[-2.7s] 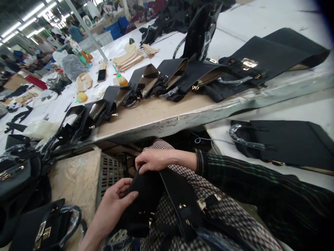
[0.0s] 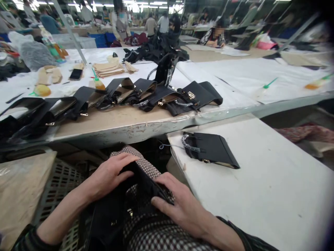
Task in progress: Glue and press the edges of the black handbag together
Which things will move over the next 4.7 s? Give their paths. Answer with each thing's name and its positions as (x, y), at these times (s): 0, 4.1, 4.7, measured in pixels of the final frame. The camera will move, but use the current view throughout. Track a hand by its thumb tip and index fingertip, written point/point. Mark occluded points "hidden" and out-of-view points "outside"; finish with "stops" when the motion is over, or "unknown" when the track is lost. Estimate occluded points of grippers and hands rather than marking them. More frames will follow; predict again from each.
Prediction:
black handbag with gold hardware: (210, 149) (210, 149) (233, 144)
right hand: (155, 200)/(151, 184) (178, 153)/(174, 150) (304, 105)/(277, 118)

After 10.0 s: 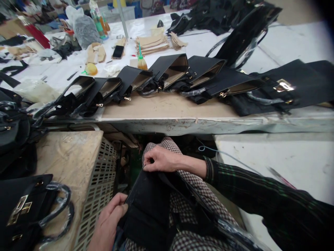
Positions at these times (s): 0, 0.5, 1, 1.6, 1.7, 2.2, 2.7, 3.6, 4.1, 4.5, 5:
black handbag with gold hardware: (164, 211) (163, 199) (165, 194) (165, 192) (164, 193) (167, 193) (180, 203) (193, 193) (201, 196) (204, 201) (204, 200)
left hand: (127, 204)/(131, 206) (148, 166)/(142, 166) (149, 166)/(152, 163) (153, 159)/(153, 166) (153, 158)/(152, 165) (155, 159)/(150, 161) (170, 169)/(168, 169) (170, 168)/(170, 165) (188, 173)/(194, 167) (200, 181)/(201, 184) (192, 178)/(192, 181)
right hand: (146, 168)/(148, 169) (148, 166)/(150, 166) (156, 161)/(159, 162) (157, 158)/(160, 159) (157, 158)/(160, 159) (158, 158)/(163, 157) (220, 212)/(207, 173) (216, 183)/(210, 171) (214, 181)/(207, 175) (213, 185)/(210, 186) (214, 187)/(208, 184)

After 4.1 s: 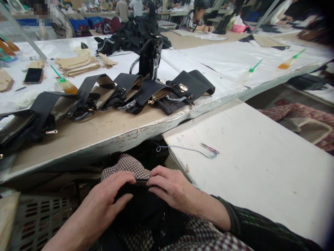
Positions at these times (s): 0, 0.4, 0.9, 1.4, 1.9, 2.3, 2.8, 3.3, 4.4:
black handbag with gold hardware: (144, 215) (149, 218) (150, 216) (152, 216) (152, 215) (152, 215) (153, 214) (153, 213) (151, 207)
left hand: (129, 195)/(135, 184) (143, 196)/(146, 198) (138, 196)/(138, 201) (143, 196)/(143, 200) (147, 195)/(143, 204) (143, 192)/(133, 200) (145, 191)/(140, 197) (143, 189)/(136, 197) (138, 175)/(134, 182)
right hand: (152, 190)/(147, 185) (154, 193)/(153, 195) (155, 195)/(152, 194) (156, 201)/(149, 192) (156, 202)/(149, 193) (157, 198)/(156, 187) (157, 200)/(155, 195) (161, 195)/(157, 187) (162, 182)/(157, 187)

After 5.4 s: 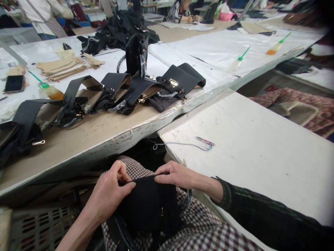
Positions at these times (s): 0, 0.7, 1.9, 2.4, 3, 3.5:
black handbag with gold hardware: (146, 211) (148, 220) (140, 230) (137, 237) (135, 237) (137, 234)
left hand: (133, 181)/(127, 178) (136, 191)/(129, 190) (117, 210)/(124, 203) (113, 210)/(108, 224) (104, 215)/(104, 232) (103, 213)/(108, 219)
right hand: (156, 180)/(154, 185) (163, 189)/(166, 193) (132, 209)/(123, 202) (119, 208)/(129, 207) (121, 207)/(130, 209) (110, 219)/(114, 216)

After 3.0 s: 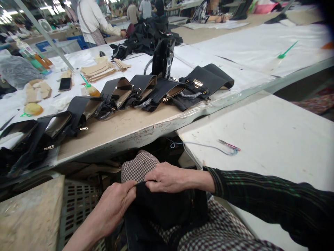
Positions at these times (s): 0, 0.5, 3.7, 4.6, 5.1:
black handbag with gold hardware: (163, 211) (165, 209) (137, 244) (128, 236) (129, 237)
left hand: (138, 188)/(137, 202) (136, 187)/(138, 194) outside/(117, 247) outside/(104, 244) outside/(101, 241)
right hand: (150, 186)/(157, 188) (143, 191)/(145, 191) (130, 204)/(126, 194) (137, 205)/(139, 202) (125, 200)/(129, 196)

